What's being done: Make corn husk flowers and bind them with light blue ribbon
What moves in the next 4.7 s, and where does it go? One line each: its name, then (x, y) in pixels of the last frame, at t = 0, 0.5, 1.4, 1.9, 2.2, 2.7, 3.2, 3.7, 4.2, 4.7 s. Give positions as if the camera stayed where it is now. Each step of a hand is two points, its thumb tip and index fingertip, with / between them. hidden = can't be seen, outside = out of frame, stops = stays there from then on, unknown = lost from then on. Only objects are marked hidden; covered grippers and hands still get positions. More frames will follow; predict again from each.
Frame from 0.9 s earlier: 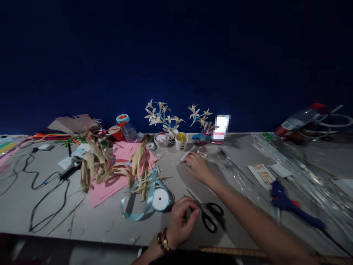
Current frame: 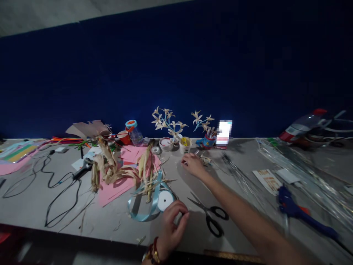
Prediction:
thin corn husk strip: hidden hidden hidden hidden (165, 184) (171, 187) (187, 188) (185, 196) (186, 194) (197, 212)
left hand: (187, 213)/(188, 219) (186, 211)/(187, 217) (178, 216)/(180, 222) (152, 211)/(153, 210) (149, 202)/(151, 196) (153, 198)/(154, 191) (155, 191)/(158, 187) (186, 197)/(188, 203) (194, 203)/(193, 209) (201, 214)/(201, 221)
right hand: (182, 163)/(182, 158) (182, 164)/(183, 161) (183, 184)/(181, 182) (172, 187)/(171, 185) (171, 187)/(170, 189) (176, 188)/(176, 190) (198, 186)/(196, 191) (203, 213)/(195, 210) (200, 211)/(200, 216) (201, 210)/(200, 208)

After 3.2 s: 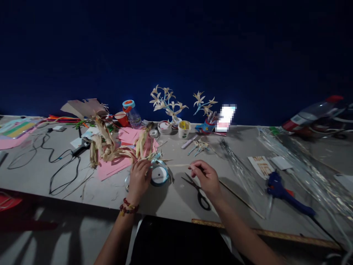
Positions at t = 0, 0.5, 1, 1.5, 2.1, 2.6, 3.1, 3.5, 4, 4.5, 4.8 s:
black scissors: (200, 193) (200, 193) (200, 193) (200, 193) (205, 189) (206, 191) (195, 196) (195, 196) (199, 198) (205, 193) (206, 189)
thin corn husk strip: (181, 167) (179, 173) (180, 172) (189, 188) (182, 170) (173, 177) (176, 171) (175, 171) (176, 170) (183, 173) (185, 177)
left hand: (151, 169)/(154, 166) (180, 174)/(181, 180) (187, 180)/(186, 185) (192, 190)/(192, 195) (187, 188)/(183, 189) (177, 180)/(175, 185) (181, 176)/(181, 182) (185, 178)/(184, 185) (188, 179)/(187, 186) (188, 184)/(187, 196) (190, 189)/(186, 201)
right hand: (192, 166)/(190, 171) (194, 189)/(187, 186) (192, 187)/(192, 191) (193, 186)/(192, 185) (204, 191)/(202, 189) (210, 197)/(210, 195) (193, 209)/(195, 207) (192, 210)/(197, 208) (196, 207)/(205, 210) (214, 200)/(212, 195) (215, 197)/(213, 188)

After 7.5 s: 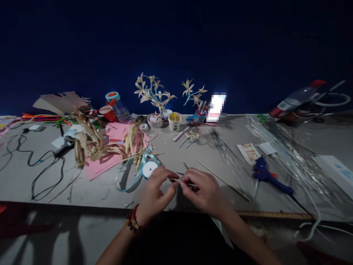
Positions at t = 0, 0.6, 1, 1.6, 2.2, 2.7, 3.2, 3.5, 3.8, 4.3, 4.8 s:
thin corn husk strip: (179, 180) (180, 180) (184, 179) (182, 180) (182, 180) (184, 182) (185, 180) (183, 178) (180, 179) (185, 178) (186, 178)
left hand: (173, 181)/(177, 180) (174, 181)/(177, 181) (163, 175)/(166, 176) (172, 179)/(174, 180) (170, 178)/(173, 177) (168, 176)/(172, 175) (169, 176)/(173, 175) (175, 178)/(179, 181) (175, 180)/(180, 184) (175, 181)/(178, 186) (173, 180)/(176, 186)
right hand: (183, 183)/(184, 187) (184, 183)/(185, 188) (188, 182)/(189, 187) (186, 182)/(188, 188) (187, 182)/(188, 188) (188, 184)/(189, 190) (191, 182)/(192, 187) (187, 183)/(186, 183) (184, 181)/(183, 186) (194, 178)/(191, 176) (196, 173)/(194, 174)

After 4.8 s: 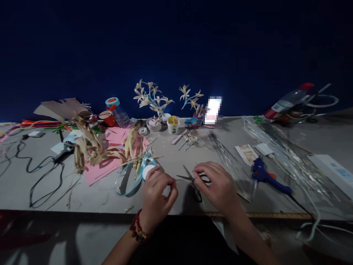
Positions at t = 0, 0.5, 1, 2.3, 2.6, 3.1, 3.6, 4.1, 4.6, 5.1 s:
black scissors: (194, 182) (194, 182) (194, 182) (194, 182) (194, 182) (194, 182) (194, 182) (194, 183) (198, 186) (185, 202)
thin corn husk strip: (185, 180) (184, 179) (190, 186) (179, 187) (175, 183) (181, 190) (183, 186) (172, 174) (167, 175) (171, 172)
left hand: (173, 183)/(176, 188) (171, 182)/(173, 187) (172, 182)/(174, 185) (168, 185)/(175, 184) (166, 180)/(171, 178) (177, 190)/(175, 192) (182, 195)/(179, 196) (173, 182)/(171, 182) (168, 182)/(167, 183) (172, 181)/(171, 184)
right hand: (195, 174)/(193, 176) (197, 172)/(194, 174) (179, 183)/(179, 185) (181, 191)/(179, 192) (181, 190)/(180, 191) (189, 189)/(189, 192) (190, 176)/(187, 172) (198, 195)/(198, 180) (201, 188)/(202, 187) (184, 211)/(190, 210)

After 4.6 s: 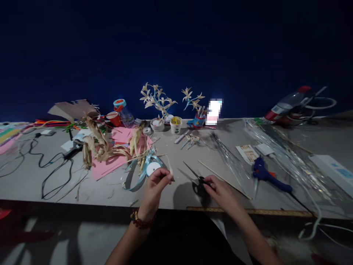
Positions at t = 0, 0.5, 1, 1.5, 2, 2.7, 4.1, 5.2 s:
black scissors: (199, 180) (187, 191) (186, 184) (186, 180) (186, 178) (189, 163) (197, 169) (194, 184)
thin corn husk strip: (170, 169) (174, 166) (177, 163) (176, 160) (177, 162) (182, 178) (178, 170) (177, 170)
left hand: (172, 175)/(170, 177) (175, 174)/(174, 177) (178, 172)/(177, 176) (178, 171)/(176, 175) (179, 168)/(177, 172) (180, 180)/(179, 182) (182, 170)/(179, 172) (180, 170)/(177, 172)
right hand: (202, 184)/(204, 183) (187, 201)/(192, 202) (186, 193)/(193, 197) (186, 189)/(192, 196) (185, 187)/(192, 194) (181, 181)/(187, 171) (191, 181)/(194, 178) (191, 200)/(198, 194)

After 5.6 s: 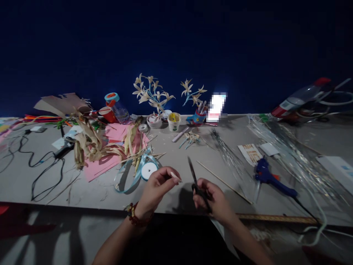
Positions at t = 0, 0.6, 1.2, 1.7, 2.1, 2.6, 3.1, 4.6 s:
black scissors: (196, 186) (197, 179) (189, 194) (189, 195) (189, 194) (189, 194) (195, 178) (192, 196)
thin corn husk strip: (175, 176) (181, 180) (179, 180) (180, 181) (179, 180) (180, 181) (184, 192) (178, 180)
left hand: (179, 178)/(175, 180) (182, 181)/(179, 185) (180, 182)/(177, 188) (180, 181)/(177, 188) (180, 181)/(177, 187) (181, 181)/(178, 186) (183, 193)/(183, 197) (179, 183)/(177, 187)
right hand: (189, 198)/(197, 192) (185, 192)/(189, 183) (189, 211)/(195, 205) (187, 210)/(197, 206) (186, 210)/(198, 206) (185, 207)/(198, 205) (183, 193)/(187, 182) (190, 212)/(200, 206)

